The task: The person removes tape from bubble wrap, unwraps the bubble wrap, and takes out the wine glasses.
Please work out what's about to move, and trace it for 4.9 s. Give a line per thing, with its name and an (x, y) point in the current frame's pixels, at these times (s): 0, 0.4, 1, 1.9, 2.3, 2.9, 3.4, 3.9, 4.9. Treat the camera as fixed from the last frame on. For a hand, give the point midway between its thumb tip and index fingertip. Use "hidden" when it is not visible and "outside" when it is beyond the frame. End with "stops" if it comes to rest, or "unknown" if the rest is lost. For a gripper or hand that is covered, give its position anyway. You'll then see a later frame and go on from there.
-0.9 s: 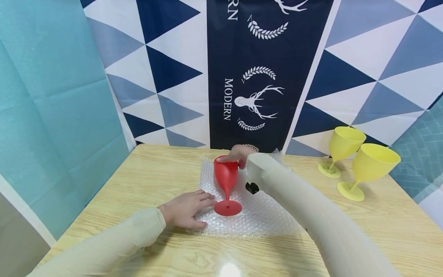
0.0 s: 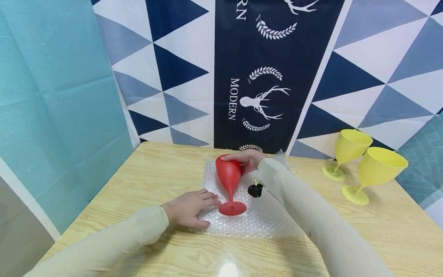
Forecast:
red plastic wine glass: (229, 178) (233, 177) (239, 178) (256, 181) (265, 178) (284, 171) (299, 163) (318, 154) (331, 162)
right hand: (234, 162) (239, 159) (245, 158) (265, 159) (276, 161) (294, 156) (311, 147) (334, 134) (349, 150)

